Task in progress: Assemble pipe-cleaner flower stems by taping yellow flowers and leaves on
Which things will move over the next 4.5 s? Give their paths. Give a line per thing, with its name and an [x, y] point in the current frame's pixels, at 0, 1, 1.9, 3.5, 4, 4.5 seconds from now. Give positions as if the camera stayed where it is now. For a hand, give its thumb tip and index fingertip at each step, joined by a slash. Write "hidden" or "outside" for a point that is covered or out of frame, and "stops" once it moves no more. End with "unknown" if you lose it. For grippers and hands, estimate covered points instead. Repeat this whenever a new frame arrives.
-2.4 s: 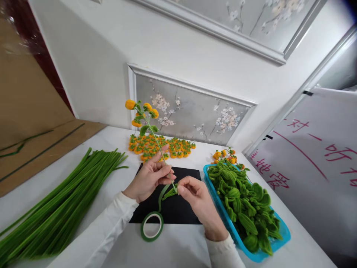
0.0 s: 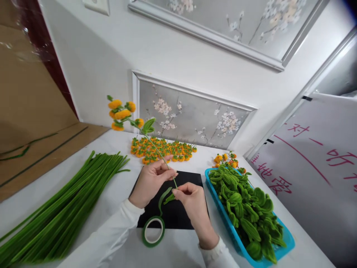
yellow pipe-cleaner flower stem with leaves: [146, 136] [168, 132] [149, 132] [162, 143] [165, 145] [176, 146]
left hand: [177, 170]/[175, 173] [171, 163]/[170, 155] [163, 159]/[162, 158] [171, 170]/[173, 175] [176, 176]/[177, 182] [180, 175]/[185, 172]
right hand: [173, 190]/[176, 194] [165, 200]/[170, 206] [176, 195]/[172, 192] unknown

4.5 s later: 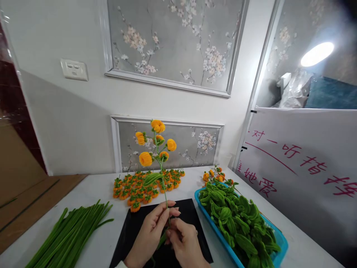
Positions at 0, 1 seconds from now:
yellow pipe-cleaner flower stem with leaves: [163, 179] [197, 153]
left hand: [170, 209]/[176, 204] [180, 215]/[179, 197]
right hand: [170, 232]/[165, 233] [207, 214]/[204, 216]

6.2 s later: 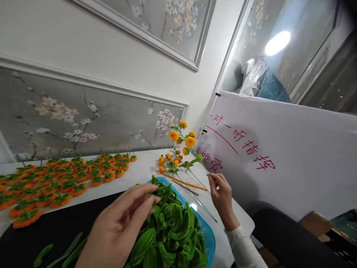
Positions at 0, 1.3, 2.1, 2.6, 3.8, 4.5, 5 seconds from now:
yellow pipe-cleaner flower stem with leaves: [189, 167] [171, 188] [170, 197] [170, 200] [182, 180] [179, 193] [179, 190]
right hand: [210, 177]/[206, 177] [185, 186]/[186, 181] [191, 204]/[192, 177] [194, 215]/[187, 199] [177, 236]/[172, 247] [205, 201]/[202, 187] [197, 194]/[190, 189]

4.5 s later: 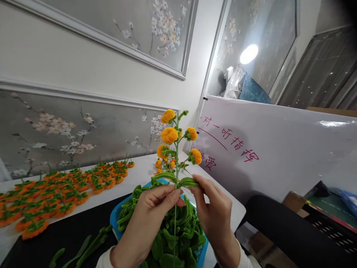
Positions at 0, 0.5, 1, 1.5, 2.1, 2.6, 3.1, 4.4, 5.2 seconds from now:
yellow pipe-cleaner flower stem with leaves: [177, 182] [177, 181] [170, 180] [172, 172] [167, 179] [168, 178] [162, 169] [193, 165] [197, 172]
left hand: [181, 190]/[183, 204] [180, 191]/[181, 205] [174, 190]/[176, 199] [175, 199]/[170, 212] [169, 190]/[173, 203] [171, 191]/[173, 195] [169, 178]/[171, 183] unknown
right hand: [197, 187]/[195, 176] [191, 182]/[185, 180] [193, 190]/[188, 178] [155, 190]/[156, 191] [179, 182]/[163, 170] [181, 185]/[177, 182] [171, 220]/[168, 217] [207, 180]/[208, 177] [203, 182]/[201, 177]

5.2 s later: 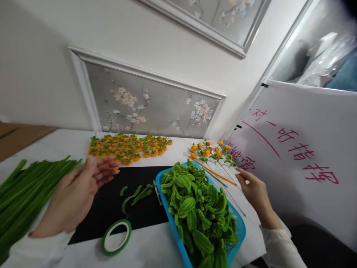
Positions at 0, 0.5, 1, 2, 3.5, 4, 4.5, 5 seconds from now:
blue basket of green leaves: [199, 214] [206, 214] [208, 202] [204, 198] [183, 150] [178, 153] stops
left hand: [94, 158]/[110, 161] [114, 179]/[121, 177] [119, 182]/[124, 177] [114, 180]/[121, 175] unknown
right hand: [238, 174]/[237, 169] [149, 226]/[139, 217] [173, 198]/[163, 192] [232, 191]/[233, 188] [199, 159]/[200, 163] [194, 157]/[197, 163] [204, 163]/[203, 165] [189, 166]/[186, 163]

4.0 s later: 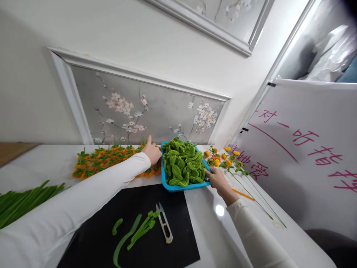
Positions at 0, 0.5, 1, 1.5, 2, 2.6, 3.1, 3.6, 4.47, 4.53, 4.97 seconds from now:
green pipe-cleaner leaf: hidden hidden hidden hidden [177, 180] [186, 211] [185, 214] [182, 216] [182, 216] [182, 216] hidden
small bunch of green pipe-cleaner leaves: hidden hidden hidden hidden [197, 156] [200, 210] [201, 215] stops
green pipe-cleaner leaf: hidden hidden hidden hidden hidden hidden hidden [182, 163] [171, 175] [165, 175] [118, 194]
green pipe-cleaner leaf: hidden hidden hidden hidden hidden hidden hidden hidden [180, 181] [174, 185] [141, 213]
right hand: [203, 169]/[208, 176] [219, 177]/[217, 179] [202, 184]/[197, 179] [198, 161]/[198, 149] [196, 154]/[192, 153] [203, 201]/[195, 197] [193, 155]/[186, 152] [187, 164]/[178, 161] [178, 170]/[177, 167] [171, 175]/[169, 172] [141, 199]/[129, 201]

